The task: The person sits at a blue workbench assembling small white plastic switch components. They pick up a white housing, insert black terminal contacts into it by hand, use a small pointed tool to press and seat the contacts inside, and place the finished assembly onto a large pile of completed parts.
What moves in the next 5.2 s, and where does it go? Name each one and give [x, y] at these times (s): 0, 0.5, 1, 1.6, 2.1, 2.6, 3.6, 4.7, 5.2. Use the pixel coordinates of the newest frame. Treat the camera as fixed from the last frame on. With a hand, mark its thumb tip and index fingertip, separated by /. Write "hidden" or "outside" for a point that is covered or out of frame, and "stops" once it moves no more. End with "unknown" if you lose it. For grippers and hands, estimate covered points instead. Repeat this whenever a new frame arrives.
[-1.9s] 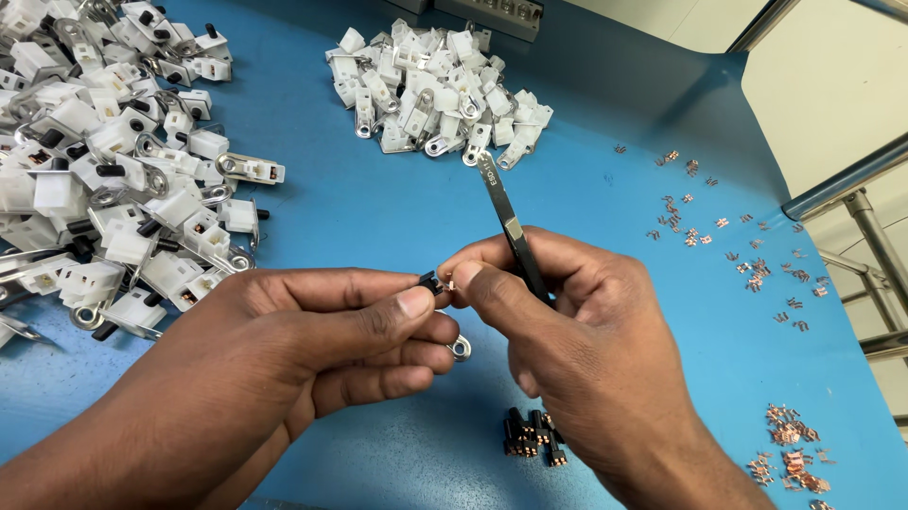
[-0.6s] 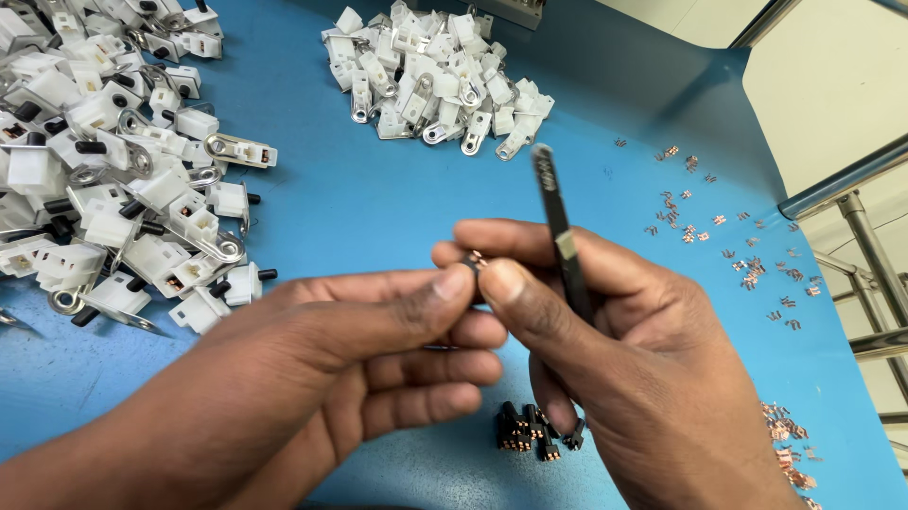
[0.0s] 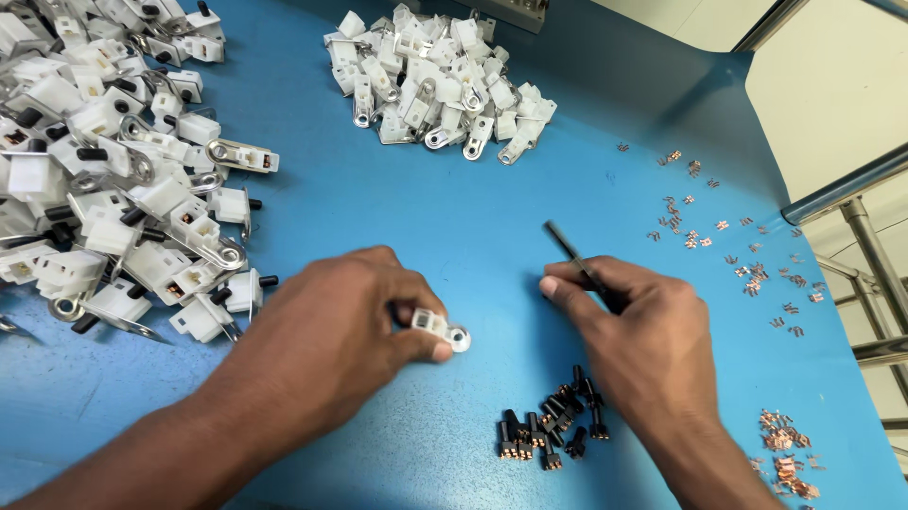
black ESD tweezers: [582, 266] [557, 279] [643, 159] [539, 165] [429, 64] [621, 357] [677, 419] [629, 273] [726, 200]
white switch housing: [437, 329] [456, 297] [476, 300] [455, 303] hidden hidden hidden hidden hidden
white switch housing: hidden hidden hidden hidden [448, 87] [379, 342] [435, 413] [481, 375] [506, 365]
black terminal contact: [491, 282] [481, 288] [470, 294] [457, 296] hidden hidden hidden hidden hidden
black terminal contact: hidden hidden hidden hidden hidden hidden [616, 413] [498, 372] [510, 354]
left hand: [447, 356]/[437, 334] [510, 313]/[495, 322] [492, 343]/[463, 342] [460, 343]/[443, 360] [97, 88]/[97, 104] [488, 341]/[445, 390] [479, 471]/[437, 465] [543, 424]/[512, 441] [560, 432]/[514, 430]
right hand: [550, 283]/[561, 275] [499, 314]/[494, 277] [634, 173]/[597, 151] [504, 216]/[480, 207] [438, 99]/[434, 88] [556, 412]/[561, 367] [620, 432]/[641, 422] [519, 362]/[546, 340] [737, 185]/[708, 169]

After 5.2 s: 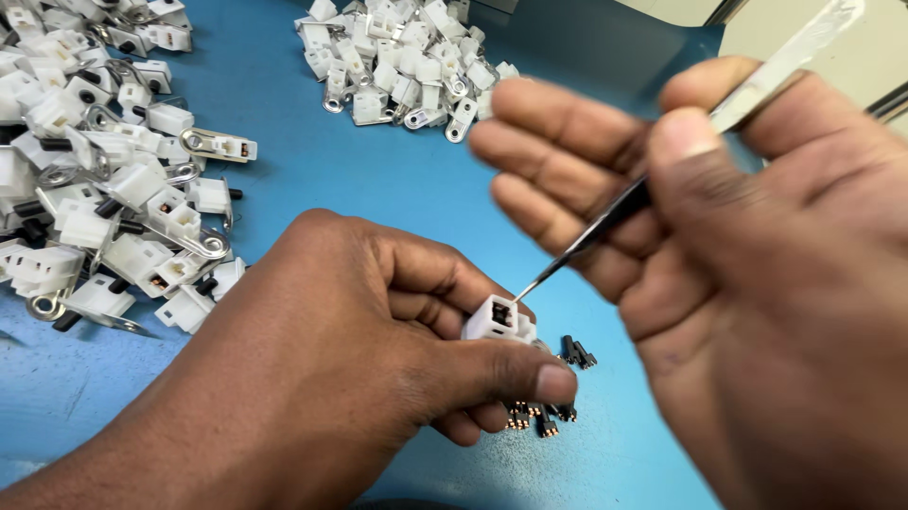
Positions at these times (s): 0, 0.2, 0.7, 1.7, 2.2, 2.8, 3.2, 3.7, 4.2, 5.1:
black ESD tweezers: [688, 149] [669, 137] [539, 147] [483, 111] [671, 324] [629, 332] [620, 329] [595, 292] [578, 222] [714, 87]
white switch housing: [498, 323] [489, 325] [238, 197] hidden hidden hidden hidden hidden hidden hidden
white switch housing: hidden hidden hidden [357, 146] [436, 223] [414, 260] [437, 267] [469, 297] [485, 294] [510, 278]
black terminal contact: hidden hidden hidden hidden hidden [575, 339] [569, 336] [553, 303] [495, 288] [511, 270]
left hand: [551, 378]/[509, 383] [547, 371]/[503, 381] [314, 243]/[273, 248] [347, 161]/[330, 123] [420, 236]/[397, 239] [418, 278]/[402, 256] [443, 284]/[425, 280] [498, 322]/[478, 333] [514, 320]/[506, 327] [532, 308]/[515, 316]
right hand: [696, 133]/[670, 121] [629, 158]/[617, 125] [509, 158]/[489, 152] [445, 128]/[432, 146] [622, 342]/[632, 340] [588, 352]/[589, 335] [587, 363]/[587, 343] [560, 313]/[557, 303] [525, 284]/[530, 281] [670, 53]/[647, 37]

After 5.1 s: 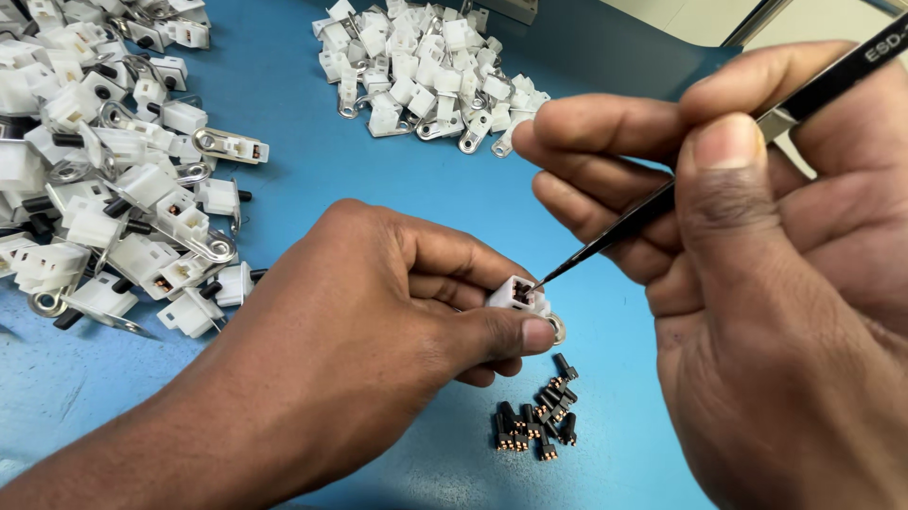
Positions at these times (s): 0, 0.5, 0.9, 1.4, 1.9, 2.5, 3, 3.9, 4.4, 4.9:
black ESD tweezers: [752, 135] [648, 160] [500, 93] [533, 86] [639, 240] [635, 320] [647, 293] [717, 172] [571, 202] [585, 240]
white switch housing: hidden hidden [503, 110] [470, 110] [451, 177] [431, 298] [482, 316] [511, 313] [415, 300] hidden
white switch housing: hidden hidden hidden hidden [469, 236] [469, 236] [469, 236] [469, 236] [469, 236] [517, 276]
black terminal contact: [565, 367] [565, 367] [565, 367] [565, 367] [565, 367] [565, 367] [575, 305] [538, 312] hidden hidden
left hand: [543, 336]/[523, 340] [549, 339]/[524, 351] [228, 138]/[216, 164] [228, 116]/[185, 56] [488, 198]/[468, 173] [445, 333]/[428, 322] [510, 351]/[485, 340] [541, 351]/[517, 341] [415, 317]/[399, 321] unknown
right hand: [708, 97]/[683, 78] [585, 148]/[562, 135] [481, 117]/[502, 117] [490, 106]/[500, 140] [580, 234]/[576, 255] [600, 343]/[592, 331] [587, 331]/[593, 316] [711, 186]/[688, 159] [547, 202]/[526, 189] [545, 269]/[546, 287]

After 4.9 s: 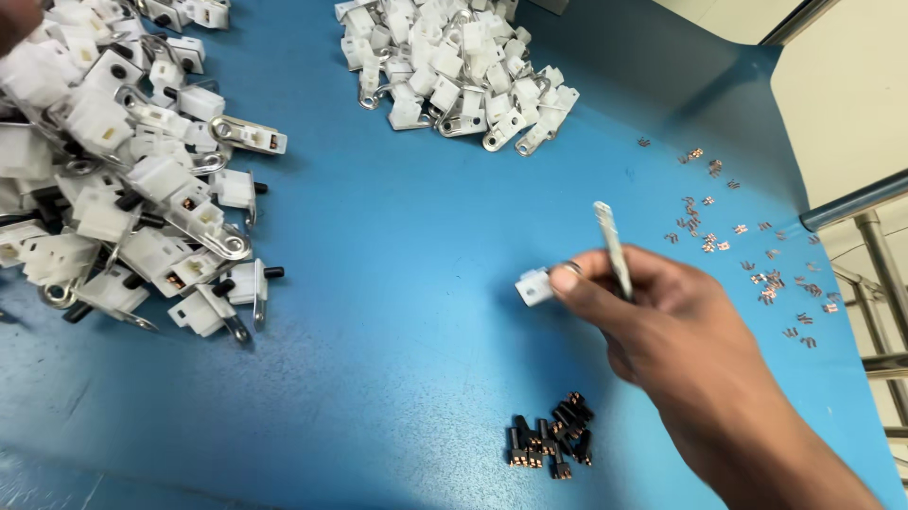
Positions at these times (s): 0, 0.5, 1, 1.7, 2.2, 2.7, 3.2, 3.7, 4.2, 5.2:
black ESD tweezers: [613, 251] [650, 371] [644, 379] [667, 364] [812, 199] [735, 135] [636, 161] [384, 86] [686, 420] [607, 329]
white switch housing: [539, 285] [479, 341] [431, 401] [524, 413] [530, 340] [525, 301] [391, 241] hidden hidden hidden
white switch housing: hidden hidden hidden hidden hidden hidden hidden hidden [427, 378] [438, 318]
black terminal contact: hidden hidden [614, 396] [521, 404] [533, 330] [525, 291] hidden hidden hidden hidden
bunch of black terminal contacts: [550, 435] [550, 435] [550, 435] [550, 435] [550, 435] [550, 435] [550, 435] [550, 435] [550, 435] [540, 307]
right hand: [569, 279]/[567, 297] [584, 416]/[583, 375] [615, 408]/[618, 387] [664, 371]/[619, 350] [721, 230]/[692, 190] [654, 173]/[644, 149] [594, 162]/[575, 145] [396, 121]/[409, 96] [607, 435]/[605, 423] [578, 354]/[579, 328]

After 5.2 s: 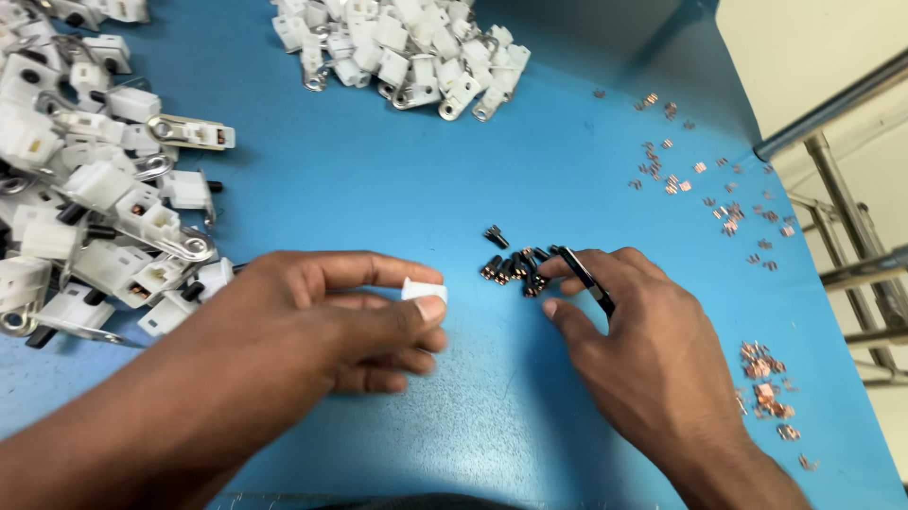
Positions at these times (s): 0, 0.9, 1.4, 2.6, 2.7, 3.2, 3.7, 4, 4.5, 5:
black ESD tweezers: [586, 280] [712, 283] [630, 264] [459, 52] [537, 51] [534, 184] [616, 166] [585, 261] [709, 138] [688, 103]
white switch housing: [424, 293] [499, 307] [496, 318] outside hidden hidden hidden hidden hidden hidden
white switch housing: hidden hidden hidden hidden [424, 139] [448, 168] [457, 222] [449, 243] [498, 268] [491, 269]
black terminal contact: hidden [521, 270] [495, 306] hidden hidden hidden hidden hidden hidden hidden
black terminal contact: [495, 237] [495, 237] [495, 237] [495, 237] [495, 237] [492, 220] [488, 197] [502, 221] [528, 261] [518, 262]
left hand: [434, 306]/[421, 314] [529, 326]/[514, 310] [516, 356]/[496, 327] [91, 49]/[65, 36] unknown
right hand: [562, 309]/[561, 284] [560, 299]/[568, 270] [618, 226]/[586, 219] [431, 72]/[447, 59] [489, 95]/[492, 112] [512, 226]/[521, 216] [513, 188]/[516, 182] [517, 213]/[510, 210] [733, 84]/[707, 39] [662, 103]/[657, 67]

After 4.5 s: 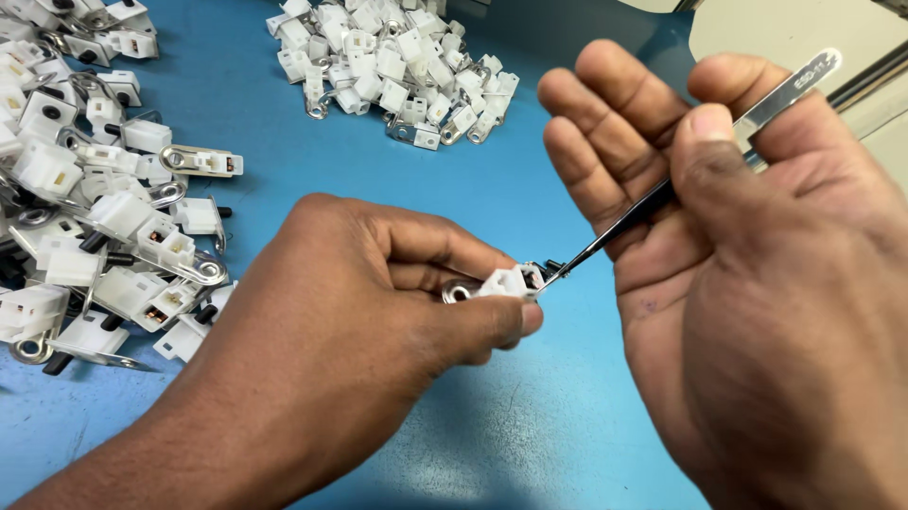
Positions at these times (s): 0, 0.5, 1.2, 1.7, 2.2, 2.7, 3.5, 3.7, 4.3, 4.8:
black ESD tweezers: [695, 163] [676, 133] [432, 89] [448, 113] [529, 258] [479, 302] [606, 225] [635, 150] [627, 116] [430, 128]
white switch housing: hidden hidden [425, 111] [398, 147] [410, 166] [385, 348] [439, 292] [458, 286] [459, 300] hidden
black terminal contact: hidden hidden hidden hidden hidden [471, 320] [467, 285] [488, 278] hidden hidden
left hand: [520, 317]/[497, 308] [512, 318]/[504, 306] [188, 135]/[154, 124] [247, 111]/[202, 69] [431, 187]/[422, 156] [409, 341]/[392, 375] [474, 326]/[433, 315] [504, 325]/[452, 305] [495, 337]/[465, 333] [192, 94]/[163, 106]
right hand: [714, 116]/[689, 76] [653, 133]/[647, 102] [418, 119]/[439, 108] [420, 140]/[440, 156] [500, 290]/[493, 260] [469, 338]/[454, 303] [557, 210]/[538, 194] [685, 104]/[623, 82] [564, 122]/[556, 99] [440, 149]/[431, 126]

